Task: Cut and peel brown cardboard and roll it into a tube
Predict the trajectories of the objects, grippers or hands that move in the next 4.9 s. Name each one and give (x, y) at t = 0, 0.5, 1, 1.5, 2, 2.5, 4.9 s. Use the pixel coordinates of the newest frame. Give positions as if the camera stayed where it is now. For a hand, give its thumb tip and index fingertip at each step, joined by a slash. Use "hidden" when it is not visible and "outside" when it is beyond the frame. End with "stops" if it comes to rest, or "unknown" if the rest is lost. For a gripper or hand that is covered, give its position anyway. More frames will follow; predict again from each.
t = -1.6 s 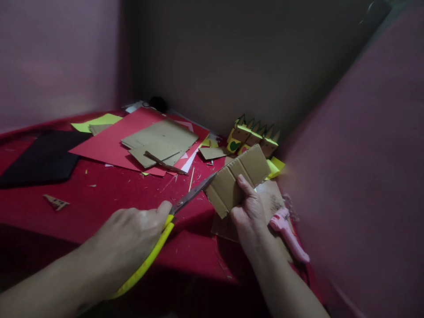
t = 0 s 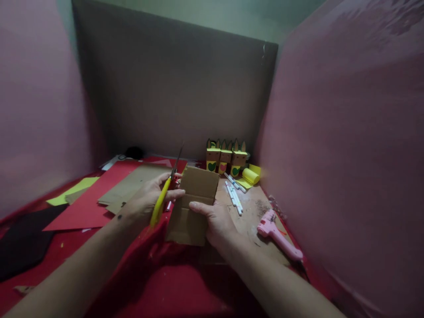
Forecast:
red and yellow handled scissors: (171, 178) (165, 182) (155, 180) (148, 177) (142, 174) (131, 177) (158, 182)
creased brown cardboard piece: (193, 205) (187, 204) (184, 196) (181, 193) (183, 192) (192, 187) (188, 171)
brown cardboard piece with black print: hidden hidden hidden hidden (162, 183) (160, 185) (181, 211)
left hand: (188, 195)/(185, 181) (182, 193)/(184, 186) (177, 187)/(176, 180) (171, 184)/(171, 179) (165, 181)/(163, 177) (153, 180)/(146, 174) (177, 192)/(178, 182)
right hand: (191, 206)/(192, 191) (200, 195)/(194, 196) (190, 212)/(189, 201) (192, 209)/(190, 196) (193, 209)/(191, 195) (199, 202)/(199, 191) (197, 205)/(199, 210)

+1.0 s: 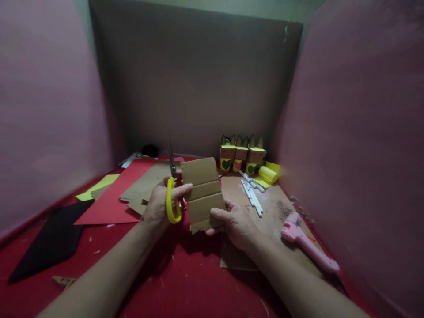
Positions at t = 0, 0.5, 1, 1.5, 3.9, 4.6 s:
red and yellow handled scissors: (174, 178) (167, 175) (162, 171) (150, 174) (176, 179) (171, 177)
creased brown cardboard piece: (203, 194) (201, 191) (203, 190) (211, 185) (207, 168) (218, 177)
brown cardboard piece with black print: hidden hidden (182, 181) (179, 183) (201, 210) (200, 187)
left hand: (197, 185)/(194, 177) (191, 182)/(190, 177) (185, 179)/(181, 174) (172, 177)/(164, 171) (196, 190)/(195, 179) (190, 190)/(189, 180)
right hand: (210, 211)/(207, 199) (212, 209)/(209, 194) (214, 208)/(209, 193) (218, 201)/(217, 190) (217, 204)/(219, 210) (212, 209)/(213, 209)

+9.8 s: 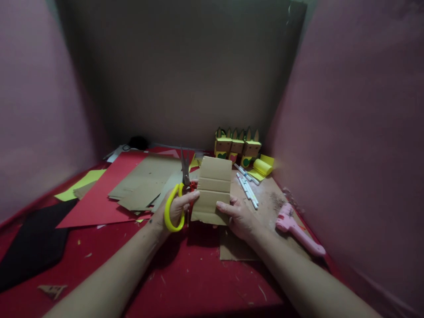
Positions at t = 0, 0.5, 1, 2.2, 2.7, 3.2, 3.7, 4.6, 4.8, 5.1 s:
red and yellow handled scissors: (185, 183) (187, 185) (187, 188) (137, 191) stops
creased brown cardboard piece: (213, 191) (213, 191) (215, 190) (217, 185) (209, 193) (220, 201) (230, 201) (229, 194) stops
left hand: (202, 193)/(202, 181) (202, 193)/(203, 178) (205, 195)/(205, 182) (198, 181)/(196, 171) (206, 183)/(210, 185) (212, 193)/(208, 192) (234, 228)/(232, 215) (235, 225)/(231, 215) (234, 225)/(231, 215) (231, 223)/(232, 215)
right hand: (216, 205)/(209, 193) (219, 205)/(213, 192) (222, 198)/(215, 194) (215, 206)/(214, 180) (215, 205)/(218, 179) (228, 208)/(216, 198) (237, 183)/(223, 193) (241, 183)/(223, 203) (241, 183)/(228, 205) (241, 183)/(228, 204)

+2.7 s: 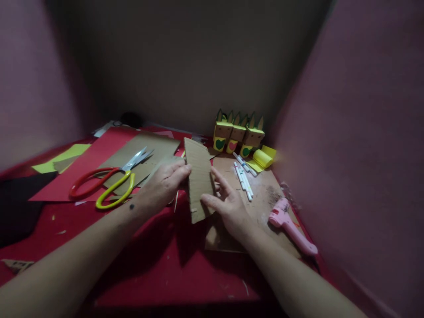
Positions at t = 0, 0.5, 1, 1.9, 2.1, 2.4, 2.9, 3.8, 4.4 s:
creased brown cardboard piece: (199, 179) (211, 189) (223, 191) (221, 182) stops
left hand: (196, 168)/(202, 171) (204, 180)/(200, 178) (222, 220)/(223, 205) (225, 216)/(222, 206) (223, 216)/(222, 205) (220, 214)/(222, 206) (218, 215)/(224, 207) (218, 216)/(224, 209) (217, 218)/(222, 217)
right hand: (204, 193)/(212, 165) (219, 197)/(207, 185) (232, 172)/(216, 181) (237, 171)/(214, 192) (237, 171)/(220, 195) (237, 172)/(219, 193) (234, 174)/(218, 198) (233, 176)/(214, 196) (231, 176)/(213, 186)

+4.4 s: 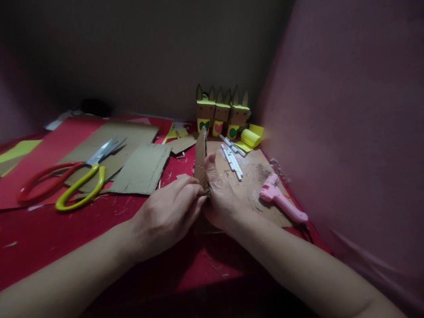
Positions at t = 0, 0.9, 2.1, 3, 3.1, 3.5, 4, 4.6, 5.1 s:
creased brown cardboard piece: (201, 162) (201, 162) (182, 160) (177, 161) (177, 162) (175, 157) (176, 154) (181, 161) (176, 156)
left hand: (201, 200)/(206, 199) (199, 201)/(205, 202) (190, 191)/(195, 196) (182, 182)/(186, 190) (182, 181)/(186, 188) (183, 178)/(188, 185) (182, 180)/(186, 184) (187, 178)/(188, 187) (191, 175)/(182, 182)
right hand: (210, 152)/(194, 168) (213, 151)/(194, 167) (205, 152)/(174, 180) (194, 179)/(179, 173) (195, 178)/(181, 174) (193, 179)/(195, 190) (191, 181)/(192, 184) (191, 185)/(196, 180) (187, 182)/(194, 186)

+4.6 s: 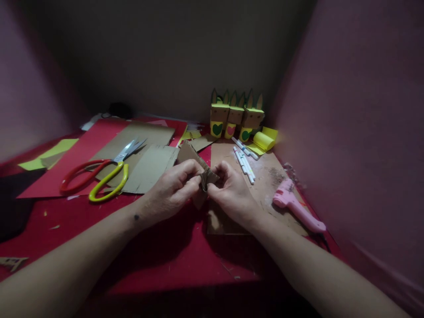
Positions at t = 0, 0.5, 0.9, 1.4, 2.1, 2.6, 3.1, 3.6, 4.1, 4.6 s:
creased brown cardboard piece: (197, 162) (193, 157) (199, 153) (217, 157) (228, 140) (212, 139) (226, 151) (206, 168) (214, 159) (200, 159)
left hand: (203, 179)/(203, 187) (207, 176)/(198, 182) (203, 177)/(198, 187) (199, 179)/(202, 184) (205, 180)/(206, 182) (201, 180)/(208, 176) (199, 188)/(211, 176) (196, 177)/(202, 181) (193, 179)/(201, 184) (203, 175)/(202, 180)
right hand: (206, 185)/(211, 181) (202, 182)/(208, 187) (205, 183)/(205, 187) (209, 185)/(208, 188) (208, 184)/(204, 185) (210, 183)/(203, 184) (205, 184)/(198, 167) (208, 183)/(200, 178) (214, 179)/(210, 177) (210, 170)/(204, 162)

